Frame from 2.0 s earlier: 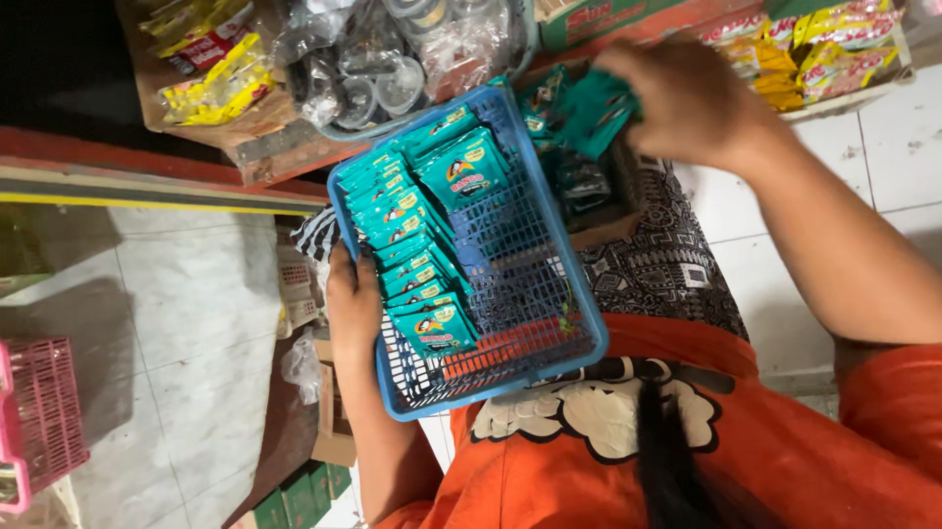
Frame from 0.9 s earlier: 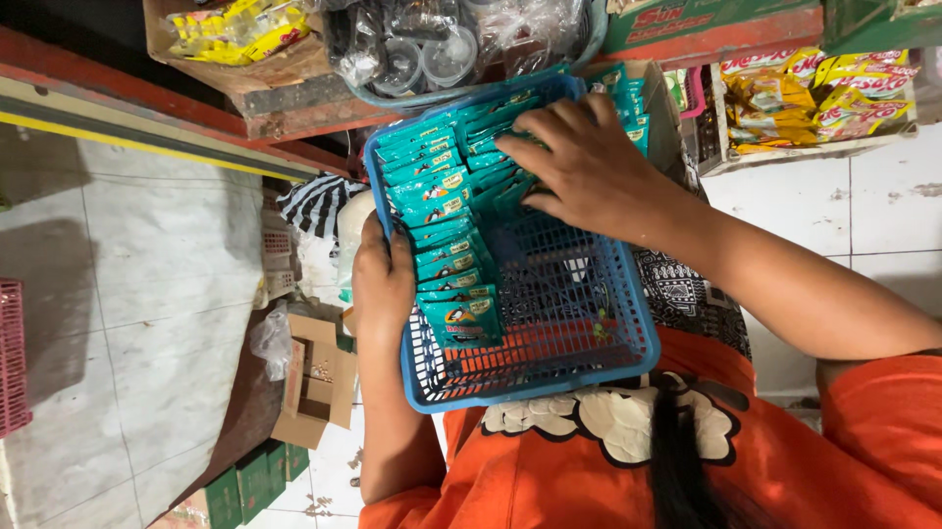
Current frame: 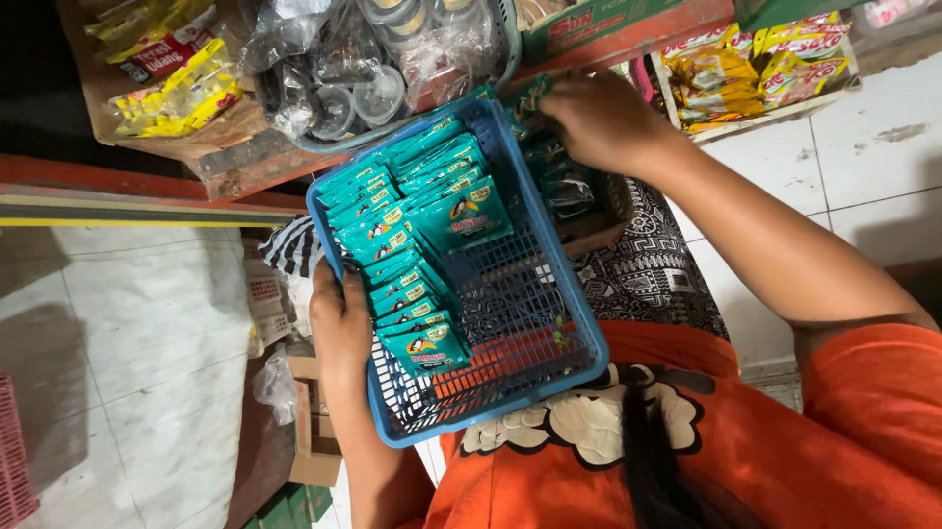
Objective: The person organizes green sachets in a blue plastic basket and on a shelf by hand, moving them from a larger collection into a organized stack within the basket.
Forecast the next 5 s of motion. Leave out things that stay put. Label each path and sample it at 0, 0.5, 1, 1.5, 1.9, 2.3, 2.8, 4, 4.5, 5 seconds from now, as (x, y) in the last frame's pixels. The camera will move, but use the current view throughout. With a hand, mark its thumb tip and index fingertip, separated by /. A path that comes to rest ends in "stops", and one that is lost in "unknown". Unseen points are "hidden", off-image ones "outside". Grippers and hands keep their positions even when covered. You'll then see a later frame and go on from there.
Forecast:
bunch of green sachets: hidden hidden hidden hidden hidden hidden hidden (535, 149) (538, 129) (553, 80)
right hand: (560, 127)/(551, 116) (559, 81)/(553, 71) (549, 128)/(533, 77) (549, 88)/(546, 69) (586, 125)/(566, 112) (609, 166)/(601, 168) (565, 186)/(569, 176) (561, 172)/(546, 133) (542, 160)/(529, 135) (562, 92)/(551, 39)

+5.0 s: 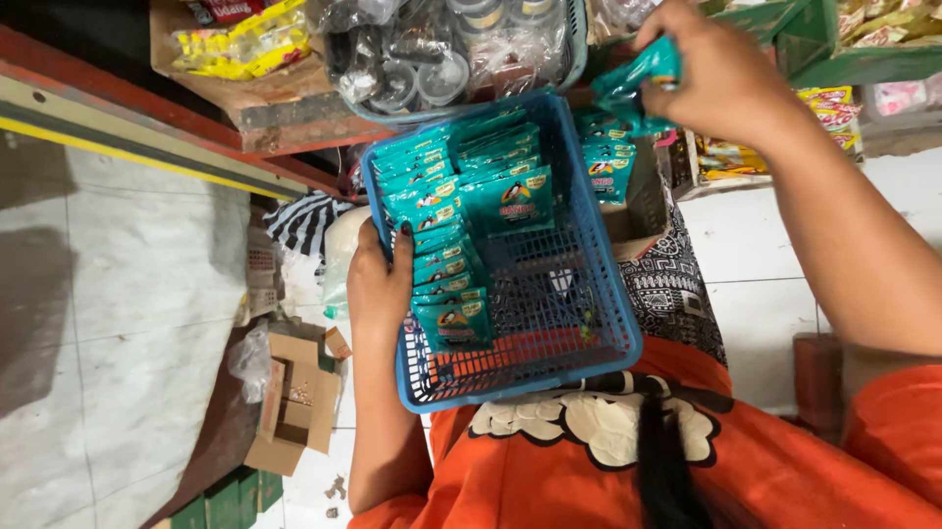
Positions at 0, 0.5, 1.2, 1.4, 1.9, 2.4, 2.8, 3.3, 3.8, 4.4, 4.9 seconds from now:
blue plastic basket: (502, 253) (499, 250) (503, 255) (501, 256) (501, 255) (503, 253) (503, 250) (502, 252) (500, 255) (482, 263) (447, 262)
bunch of green sachets: (636, 82) (501, 220) (514, 229) (515, 229) (514, 227) (516, 227) hidden hidden hidden hidden hidden
bunch of green sachets: hidden hidden hidden (601, 159) (595, 157) (617, 118) (515, 247) (509, 250) (525, 261) (509, 266) (481, 265)
left hand: (403, 229)/(389, 223) (399, 230)/(388, 221) (403, 237)/(387, 221) (404, 235)/(389, 221) (403, 234)/(390, 224) (405, 233)/(388, 218) (403, 233)/(389, 219) (407, 231)/(394, 220) (407, 236)/(397, 224) (375, 257)/(378, 244) (350, 263)/(347, 259)
right hand: (642, 94)/(644, 43) (516, 229)/(484, 208) (594, 123)/(591, 98) (614, 141)/(596, 115) (607, 151)/(604, 143) (628, 152)/(655, 120) (526, 275)/(506, 232) (522, 280)/(475, 209) (592, 153)/(583, 132) (583, 168)/(583, 136) (571, 181)/(581, 129)

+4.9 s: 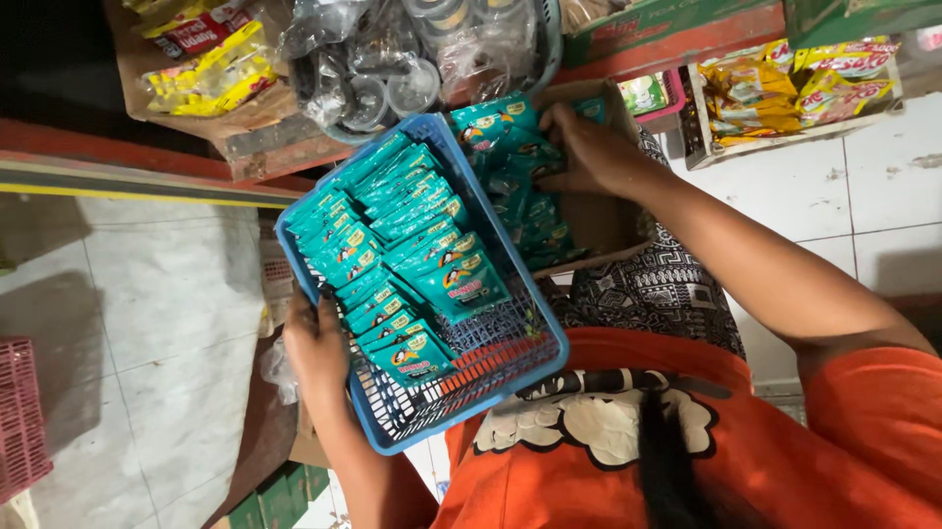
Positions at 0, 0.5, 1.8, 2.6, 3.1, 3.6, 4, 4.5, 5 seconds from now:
blue plastic basket: (422, 284) (422, 282) (432, 270) (446, 261) (441, 262) (441, 261) (442, 260) (458, 263) (456, 263)
bunch of green sachets: (527, 162) (527, 166) (597, 95) (494, 322) (488, 320) (492, 324) (490, 324) (523, 308) (519, 313)
left hand: (324, 298)/(322, 293) (335, 299)/(314, 276) (335, 289)/(316, 259) (344, 284)/(320, 257) (346, 281)/(320, 257) (352, 278)/(324, 257) (359, 275)/(327, 256) (372, 271)/(337, 248) (371, 273)/(332, 250)
right hand: (542, 185)/(544, 130) (545, 193)/(530, 142) (628, 90)/(621, 50) (511, 327)/(457, 275) (493, 350)/(436, 256) (495, 338)/(459, 271) (498, 347)/(437, 298) (593, 169)/(563, 141) (576, 183)/(567, 143)

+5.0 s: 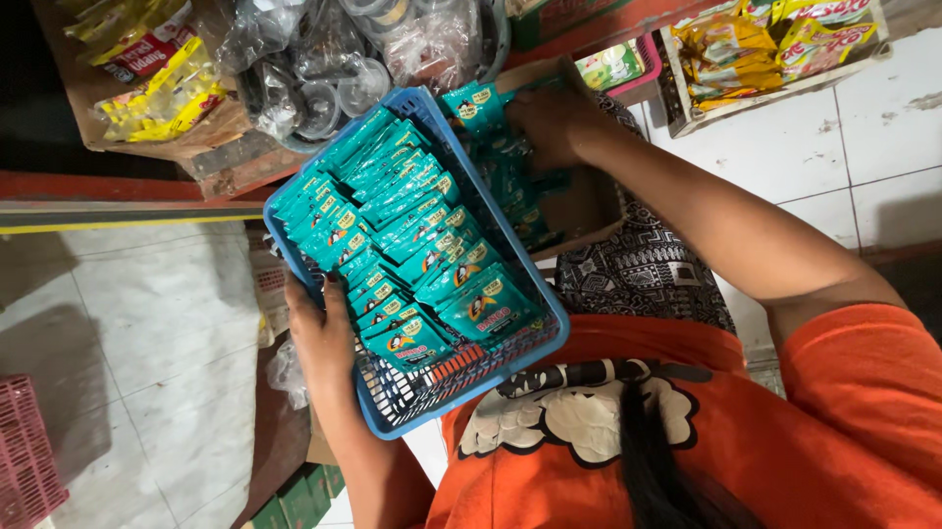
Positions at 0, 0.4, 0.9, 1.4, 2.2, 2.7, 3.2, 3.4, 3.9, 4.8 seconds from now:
blue plastic basket: (417, 263) (416, 261) (414, 263) (412, 264) (366, 296) (357, 305) stops
bunch of green sachets: (486, 307) (487, 304) (484, 306) (479, 303) (442, 356) hidden hidden hidden hidden hidden
bunch of green sachets: (523, 165) (529, 166) (525, 173) (515, 149) (431, 270) (409, 364) (429, 366) (431, 365) (427, 370) (413, 380)
left hand: (330, 280)/(290, 261) (331, 280)/(297, 263) (327, 281)/(292, 263) (321, 280)/(290, 263) (310, 330)/(243, 299) (408, 378)/(343, 329) (388, 388)/(379, 363) (371, 390)/(367, 373) (405, 384)/(395, 362) (375, 389)/(366, 375)
right hand: (534, 170)/(522, 130) (535, 185)/(509, 138) (533, 185)/(515, 159) (534, 155)/(523, 131) (467, 257)/(460, 237) (441, 352)/(423, 329) (475, 336)/(462, 321) (490, 318)/(477, 305) (455, 349)/(436, 331) (435, 363)/(436, 349)

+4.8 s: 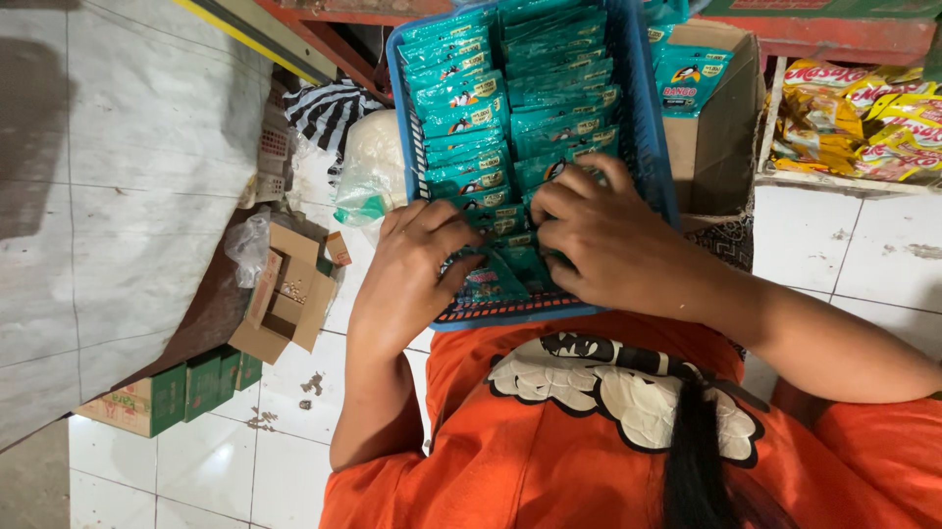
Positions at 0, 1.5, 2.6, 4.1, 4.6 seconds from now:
blue plastic basket: (533, 162) (548, 188) (560, 165) (551, 165) (551, 165)
green sachet: (665, 9) outside (749, 78) (665, 158) (627, 201)
left hand: (475, 264)/(477, 244) (444, 173)/(413, 118) (451, 196)/(439, 135) (582, 280)/(573, 261) (591, 293)/(587, 259)
right hand: (547, 266)/(553, 253) (690, 79)/(700, 22) (690, 137)/(706, 127) (642, 164)/(642, 143) (606, 211)/(595, 197)

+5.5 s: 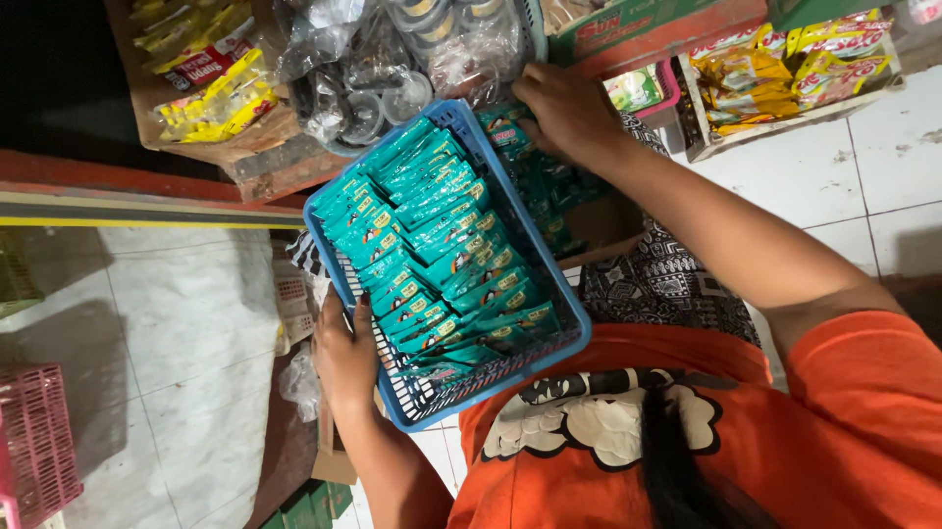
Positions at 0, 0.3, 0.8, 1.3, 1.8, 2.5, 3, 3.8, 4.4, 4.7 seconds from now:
blue plastic basket: (447, 266) (437, 266) (442, 263) (441, 266) (438, 263) (446, 266) (445, 264) (427, 285) (426, 278) (434, 270)
green sachet: (505, 126) (498, 125) (497, 122) (501, 67) (444, 215) (466, 252) hidden hidden hidden hidden
green sachet: hidden hidden hidden hidden hidden hidden hidden (500, 142) (507, 142) (530, 131)
left hand: (360, 306)/(338, 286) (349, 304)/(334, 293) (354, 305)/(319, 277) (357, 300)/(305, 276) (476, 336)/(455, 290) (469, 333)/(463, 297) (366, 296)/(351, 274) (349, 326)/(344, 310) (340, 314)/(331, 302) (345, 303)/(340, 286)
right hand: (523, 124)/(521, 95) (523, 130)/(519, 98) (511, 117)/(507, 89) (527, 70)/(533, 63) (469, 207)/(464, 187) (486, 258)/(467, 247) (562, 138)/(550, 120) (527, 138)/(504, 112) (543, 149)/(522, 145) (559, 120)/(561, 108)

